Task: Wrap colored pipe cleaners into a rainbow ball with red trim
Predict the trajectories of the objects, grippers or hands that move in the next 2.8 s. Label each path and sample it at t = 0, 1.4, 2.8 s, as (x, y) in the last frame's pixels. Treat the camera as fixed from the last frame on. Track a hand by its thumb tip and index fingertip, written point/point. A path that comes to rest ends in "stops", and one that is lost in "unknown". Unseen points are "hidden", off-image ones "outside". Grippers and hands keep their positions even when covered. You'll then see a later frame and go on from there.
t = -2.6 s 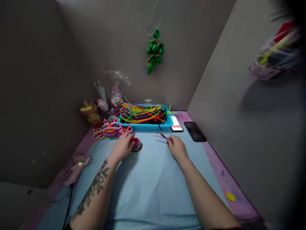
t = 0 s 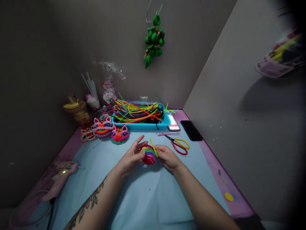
left hand: (146, 151)/(145, 137) (145, 160)/(146, 156) (144, 153)/(147, 154)
right hand: (155, 149)/(153, 154) (157, 160)/(154, 156) (151, 156)/(151, 156)

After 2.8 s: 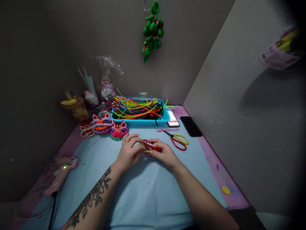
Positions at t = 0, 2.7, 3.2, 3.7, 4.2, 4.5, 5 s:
rainbow pipe cleaner ball with red trim: (149, 148) (142, 139) (144, 142) (145, 147) (147, 146) stops
left hand: (143, 149)/(146, 149) (138, 141)/(137, 142) (144, 150)/(142, 149) (145, 154)/(143, 147) (146, 153)/(145, 149) (147, 154)/(145, 150) (145, 148)/(140, 144)

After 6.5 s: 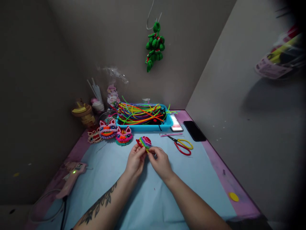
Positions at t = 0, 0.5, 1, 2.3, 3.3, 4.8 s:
rainbow pipe cleaner ball with red trim: (144, 143) (144, 144) (144, 145) (143, 144) (148, 149) (147, 143)
left hand: (146, 147)/(142, 144) (145, 146)/(143, 146) (145, 145)/(143, 144) (145, 145)/(142, 144) (150, 148)/(149, 147) (149, 147)/(148, 142)
right hand: (150, 153)/(147, 152) (154, 151)/(150, 151) (153, 151)/(151, 151) (148, 155)/(148, 152) (150, 152)/(146, 155) (153, 151)/(152, 143)

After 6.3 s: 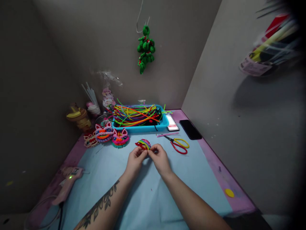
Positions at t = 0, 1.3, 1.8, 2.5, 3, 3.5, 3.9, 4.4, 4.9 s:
rainbow pipe cleaner ball with red trim: (144, 145) (144, 146) (143, 149) (143, 151) (143, 147) (143, 147) (145, 148) (142, 147) (150, 155)
left hand: (148, 150)/(148, 149) (147, 151)/(144, 144) (147, 152)/(147, 149) (145, 149)/(144, 154) (147, 151)/(147, 151) (147, 154)/(147, 153) (149, 153)/(148, 154) (145, 150)/(144, 149) (141, 151)/(141, 147)
right hand: (149, 150)/(150, 151) (149, 152)/(148, 150) (151, 152)/(148, 151) (149, 152)/(147, 152) (151, 151)/(149, 150) (152, 151)/(148, 150) (153, 151)/(149, 152) (148, 152)/(146, 150) (156, 147)/(154, 148)

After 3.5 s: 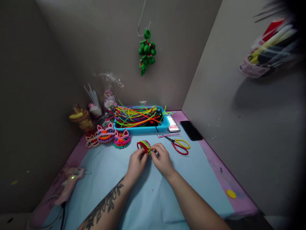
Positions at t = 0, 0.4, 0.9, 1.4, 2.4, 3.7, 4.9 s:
rainbow pipe cleaner ball with red trim: (144, 148) (146, 148) (143, 147) (151, 156) (147, 153) (147, 156) (145, 151)
left hand: (148, 154)/(148, 153) (150, 154)/(149, 155) (146, 150)/(146, 149) (142, 151)/(143, 147) (146, 160)/(150, 146) (151, 162)/(152, 150) (148, 157)/(147, 144)
right hand: (153, 152)/(150, 151) (154, 152)/(151, 152) (150, 152)/(147, 150) (157, 148)/(155, 149) (153, 153)/(150, 151) (152, 154)/(151, 154) (147, 154)/(146, 149)

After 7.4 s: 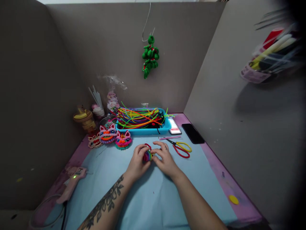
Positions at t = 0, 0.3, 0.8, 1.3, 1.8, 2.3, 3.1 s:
left hand: (148, 161)/(151, 149) (149, 162)/(152, 151) (149, 161)/(154, 152) (149, 156)/(146, 145) (145, 152)/(145, 155) (147, 154)/(147, 152) (146, 154)/(146, 156)

